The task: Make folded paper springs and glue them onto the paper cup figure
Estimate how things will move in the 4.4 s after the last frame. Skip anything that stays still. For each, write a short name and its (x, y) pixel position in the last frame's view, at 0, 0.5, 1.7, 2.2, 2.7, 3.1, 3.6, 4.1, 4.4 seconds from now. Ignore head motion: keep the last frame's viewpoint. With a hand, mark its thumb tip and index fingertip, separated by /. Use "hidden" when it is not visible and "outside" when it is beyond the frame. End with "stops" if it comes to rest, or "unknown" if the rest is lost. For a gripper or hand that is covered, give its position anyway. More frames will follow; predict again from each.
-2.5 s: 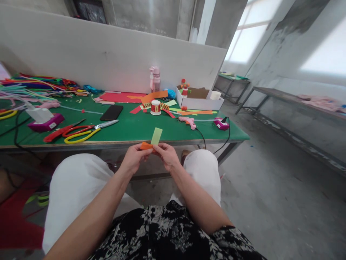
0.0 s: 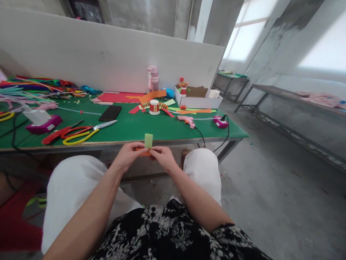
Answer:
left hand: (151, 149)/(149, 147) (147, 150)/(150, 149) (154, 146)/(153, 144) (151, 148)/(150, 147) (152, 152)/(147, 155) (148, 146)/(144, 148) (148, 149)/(147, 149) (147, 149)/(146, 149) (145, 149)/(150, 150)
right hand: (147, 150)/(145, 151) (148, 148)/(147, 151) (154, 142)/(153, 143) (151, 145)/(149, 145) (148, 150)/(150, 151) (153, 143)/(155, 146) (145, 152)/(145, 151) (146, 148)/(145, 151) (148, 148)/(147, 151)

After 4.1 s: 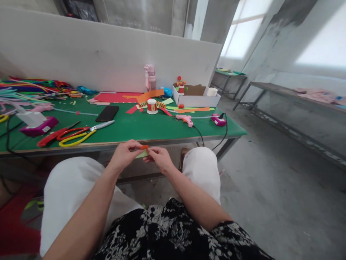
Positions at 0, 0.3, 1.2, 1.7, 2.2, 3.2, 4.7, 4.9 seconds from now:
left hand: (145, 149)/(144, 149) (143, 149)/(148, 150) (147, 151)/(147, 150) (145, 151)/(142, 154) (145, 147)/(144, 141) (148, 147)/(145, 149) stops
right hand: (144, 148)/(143, 151) (146, 147)/(145, 151) (147, 147)/(147, 148) (144, 154)/(143, 151) (149, 146)/(148, 146) (147, 146)/(149, 148) (144, 150)/(147, 151) (145, 148)/(146, 151)

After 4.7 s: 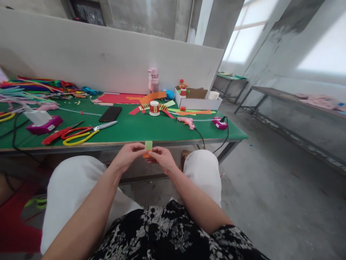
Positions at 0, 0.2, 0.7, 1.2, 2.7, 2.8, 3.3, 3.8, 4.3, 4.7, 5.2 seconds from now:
green and orange folded paper spring: (148, 150) (147, 151) (149, 154) (149, 155) (152, 145) (151, 145) (150, 149) (149, 149) (150, 146) (150, 145) (158, 142)
left hand: (149, 150)/(148, 150) (149, 150)/(147, 150) (146, 151)/(149, 153) (146, 152)/(150, 153) (154, 148)/(151, 145) (152, 147)/(149, 145) (150, 150)/(148, 150) (149, 146)/(147, 149) (149, 147)/(146, 146) (147, 146)/(146, 149) (152, 150)/(155, 151)
right hand: (146, 151)/(148, 152) (147, 149)/(148, 152) (148, 149)/(149, 152) (150, 148)/(151, 151) (155, 143)/(155, 142) (153, 145)/(154, 143) (151, 147)/(151, 147) (151, 146)/(152, 147) (152, 146)/(153, 144) (153, 144)/(153, 144) (160, 139)/(159, 140)

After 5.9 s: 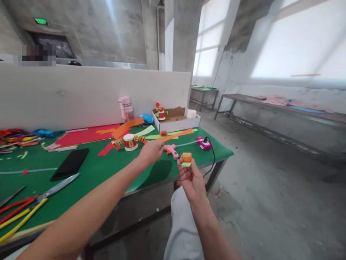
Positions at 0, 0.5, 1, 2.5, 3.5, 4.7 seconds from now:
green and orange folded paper spring: (186, 160) (159, 166) (122, 165) (105, 159) (112, 162) (113, 160)
left hand: (165, 147)/(165, 152) (153, 157)/(158, 157) (121, 164)/(117, 161) (106, 154)/(102, 157) (111, 157)/(103, 162) (116, 161)/(113, 164)
right hand: (189, 158)/(188, 157) (163, 158)/(161, 161) (117, 156)/(126, 159) (106, 170)/(114, 160) (120, 155)/(123, 162) (172, 152)/(173, 151)

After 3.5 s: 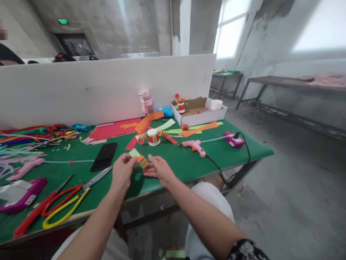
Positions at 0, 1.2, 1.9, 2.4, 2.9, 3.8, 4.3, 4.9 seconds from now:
green and orange folded paper spring: (141, 160) (142, 158) (133, 153) (132, 154) (134, 154) (135, 154) (138, 155) (133, 154)
pink hot glue gun with orange trigger: (195, 146) (193, 146) (170, 133) (156, 146) (154, 148) (152, 149) (159, 146) (190, 144)
left hand: (139, 155)/(132, 160) (145, 160)/(142, 161) (136, 154)/(133, 158) (133, 154)/(131, 158) (136, 154)/(133, 158) (137, 154)/(135, 157) (140, 156)/(136, 159) (136, 155)/(133, 156)
right hand: (147, 152)/(150, 159) (198, 150)/(200, 149) (169, 139)/(166, 138) (154, 153)/(156, 156) (154, 155)/(152, 155) (154, 156)/(150, 152) (158, 149)/(162, 151) (191, 144)/(196, 149)

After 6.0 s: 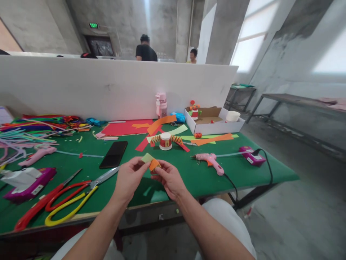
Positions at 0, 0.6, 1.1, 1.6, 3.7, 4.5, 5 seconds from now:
green and orange folded paper spring: (152, 163) (158, 165) (162, 166) (155, 163) (168, 175) (165, 179) (164, 180)
scissors with red and yellow handles: (85, 189) (85, 189) (85, 189) (85, 189) hidden (145, 202) (146, 202)
left hand: (151, 162)/(149, 163) (152, 166)/(160, 161) (160, 175)/(166, 164) (156, 166)/(155, 165) unknown
right hand: (154, 168)/(154, 161) (159, 166)/(158, 161) (161, 164)/(160, 166) (157, 169)/(158, 162) (170, 177)/(170, 167) (166, 183)/(166, 173) (165, 183)/(166, 173)

